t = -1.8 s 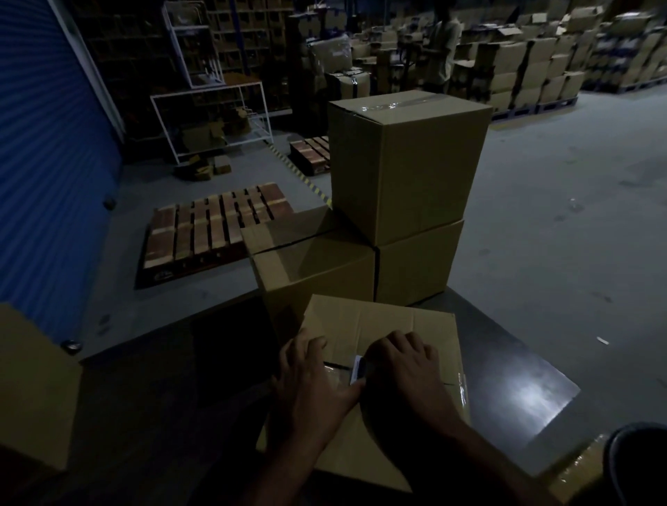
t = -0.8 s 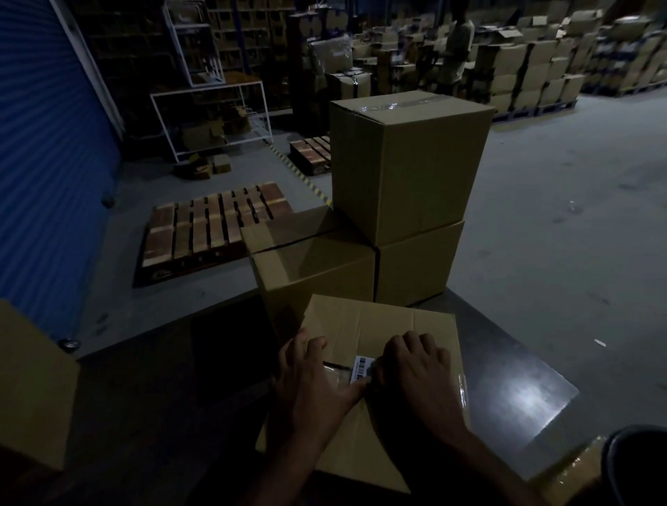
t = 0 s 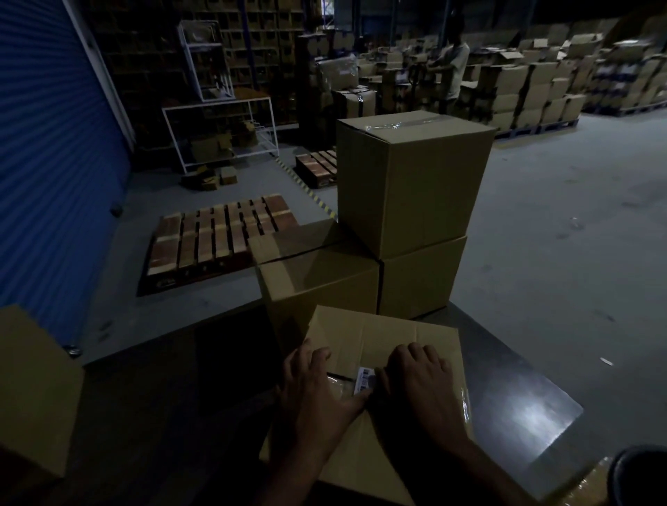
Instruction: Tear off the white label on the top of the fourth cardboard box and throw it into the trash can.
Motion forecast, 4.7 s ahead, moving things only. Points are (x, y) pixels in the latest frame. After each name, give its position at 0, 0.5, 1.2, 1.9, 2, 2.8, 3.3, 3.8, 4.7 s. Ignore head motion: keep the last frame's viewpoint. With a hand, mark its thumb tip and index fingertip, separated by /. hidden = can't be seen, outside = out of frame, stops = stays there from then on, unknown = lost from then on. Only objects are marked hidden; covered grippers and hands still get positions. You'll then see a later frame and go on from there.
left hand: (374, 381)/(330, 342) (356, 367)/(329, 343) (340, 402)/(310, 383) (377, 383)/(343, 353) (377, 383)/(344, 353) (376, 385)/(344, 356) (376, 385)/(344, 357) (378, 383)/(344, 355) (346, 363)/(298, 326)
right hand: (377, 366)/(391, 364) (407, 388)/(421, 383) (390, 387)/(395, 361) (389, 371)/(397, 371) (386, 374)/(394, 370) (388, 374)/(399, 376) (392, 377)/(403, 382) (384, 370)/(391, 363) (412, 423)/(422, 400)

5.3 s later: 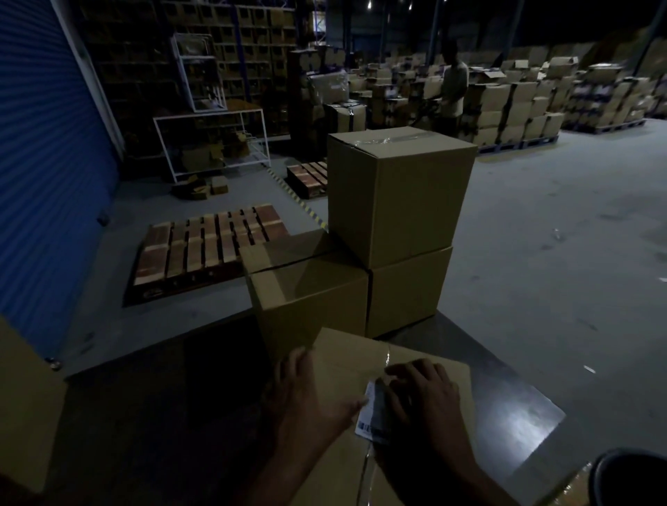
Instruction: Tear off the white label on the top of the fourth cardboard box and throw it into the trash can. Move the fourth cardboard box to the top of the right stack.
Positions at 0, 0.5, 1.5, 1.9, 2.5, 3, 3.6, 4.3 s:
white barcode label: (373, 412) (373, 412) (367, 403) (367, 398) (368, 393) (449, 408) outside hidden
left hand: (363, 390)/(312, 339) (377, 398)/(325, 348) (336, 404)/(300, 362) (342, 374)/(329, 360) (335, 374)/(329, 359) (336, 381)/(330, 365) outside (641, 473)/(625, 430)
right hand: (380, 388)/(382, 373) (378, 403)/(389, 389) (376, 373)/(377, 376) (369, 391)/(378, 385) (369, 386)/(381, 380) (446, 406)/(436, 405) outside (625, 484)/(617, 481)

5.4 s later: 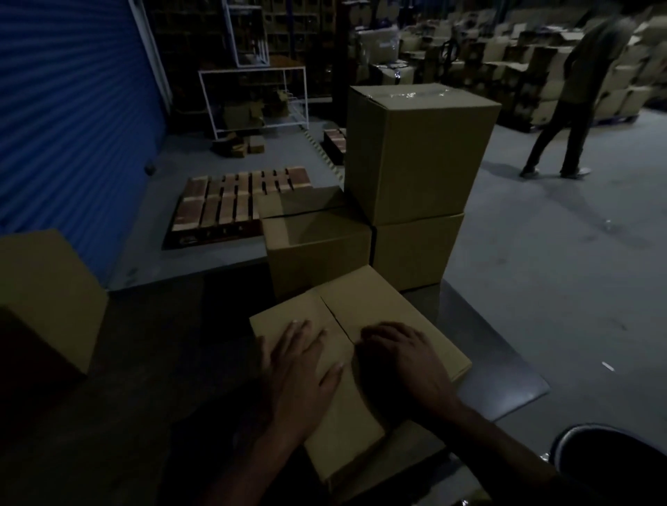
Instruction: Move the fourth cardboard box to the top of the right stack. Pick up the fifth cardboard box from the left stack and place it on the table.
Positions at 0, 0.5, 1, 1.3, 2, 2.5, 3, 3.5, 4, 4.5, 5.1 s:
brown cardboard box: (356, 370) (288, 356) (214, 340) (179, 207) (311, 148) (318, 172) (311, 175) stops

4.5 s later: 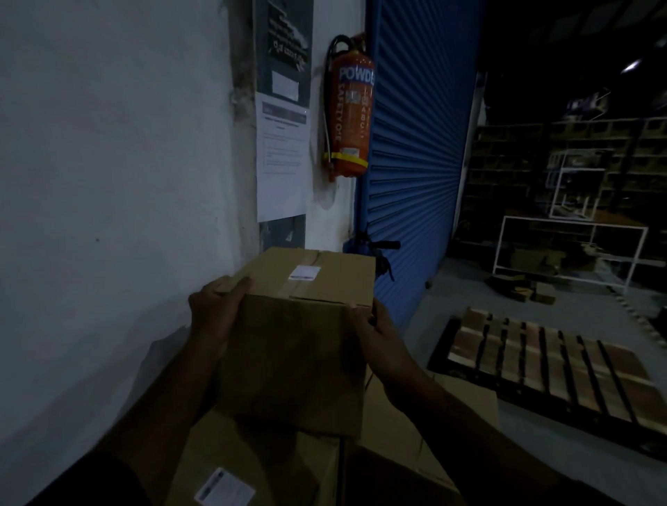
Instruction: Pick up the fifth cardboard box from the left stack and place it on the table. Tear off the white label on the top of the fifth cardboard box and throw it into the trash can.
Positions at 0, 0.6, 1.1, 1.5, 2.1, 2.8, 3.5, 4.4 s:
brown cardboard box: (299, 334) outside hidden hidden hidden hidden hidden hidden
white barcode label: (304, 273) (633, 474) hidden hidden hidden hidden hidden hidden
left hand: (249, 269)/(227, 271) outside/(420, 422) unknown
right hand: (349, 294)/(361, 289) outside unknown

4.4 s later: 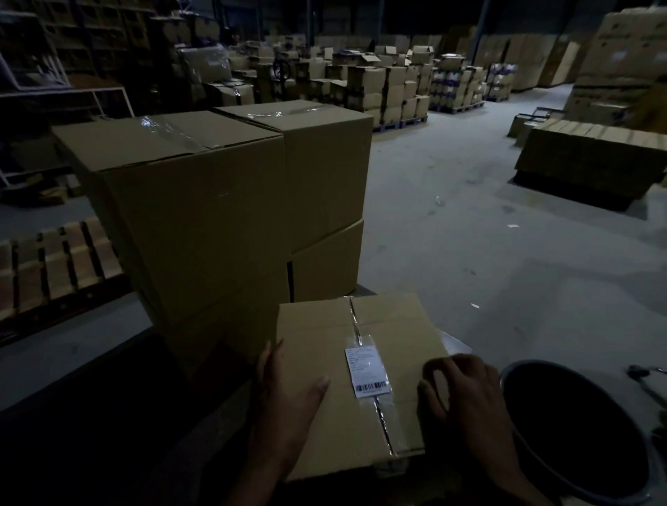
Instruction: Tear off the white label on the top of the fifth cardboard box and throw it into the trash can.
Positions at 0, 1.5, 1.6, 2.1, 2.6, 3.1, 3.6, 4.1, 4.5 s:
brown cardboard box: (363, 388) (340, 388) (340, 388) (340, 388) (340, 388) (338, 385) (337, 390) stops
left hand: (322, 375)/(283, 335) (332, 354)/(322, 352) (333, 354)/(322, 353) (334, 353)/(322, 351) (332, 349)/(323, 350) (302, 360)/(246, 321) (343, 365)/(297, 322) (343, 367)/(299, 329) (342, 368)/(301, 334)
right hand: (423, 386)/(428, 372) (337, 348)/(338, 335) (339, 347)/(342, 340) (353, 351)/(356, 347) (366, 367)/(377, 366) (380, 367)/(384, 359) (356, 360)/(360, 346) (357, 357)/(364, 349) (356, 356)/(368, 353)

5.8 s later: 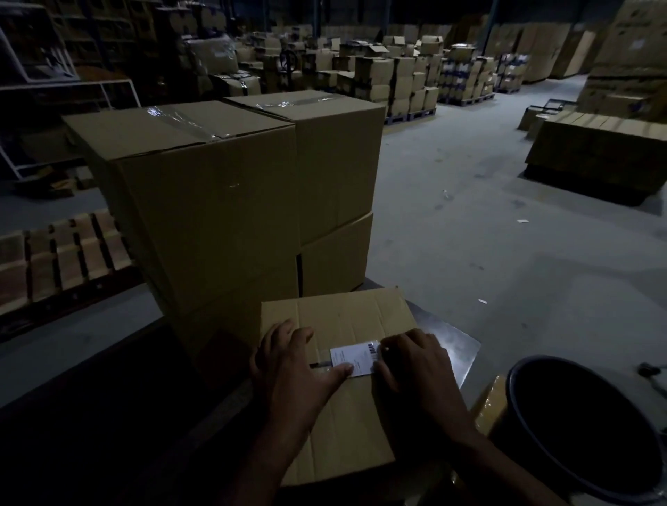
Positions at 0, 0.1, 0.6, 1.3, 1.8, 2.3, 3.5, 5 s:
brown cardboard box: (347, 383) (347, 382) (343, 388) (342, 385) (342, 385) (342, 385) (342, 385) (367, 393)
left hand: (353, 357)/(317, 326) (326, 356)/(307, 331) (312, 404)/(323, 380) (356, 361)/(305, 315) (347, 365)/(304, 316) (347, 364)/(304, 316) (348, 364)/(304, 317) (365, 434)/(320, 428)
right hand: (374, 361)/(382, 351) (382, 375)/(391, 366) (373, 360)/(375, 353) (360, 352)/(372, 350) (356, 348)/(361, 342) (355, 348)/(353, 339) (364, 354)/(372, 348) (348, 330)/(347, 331)

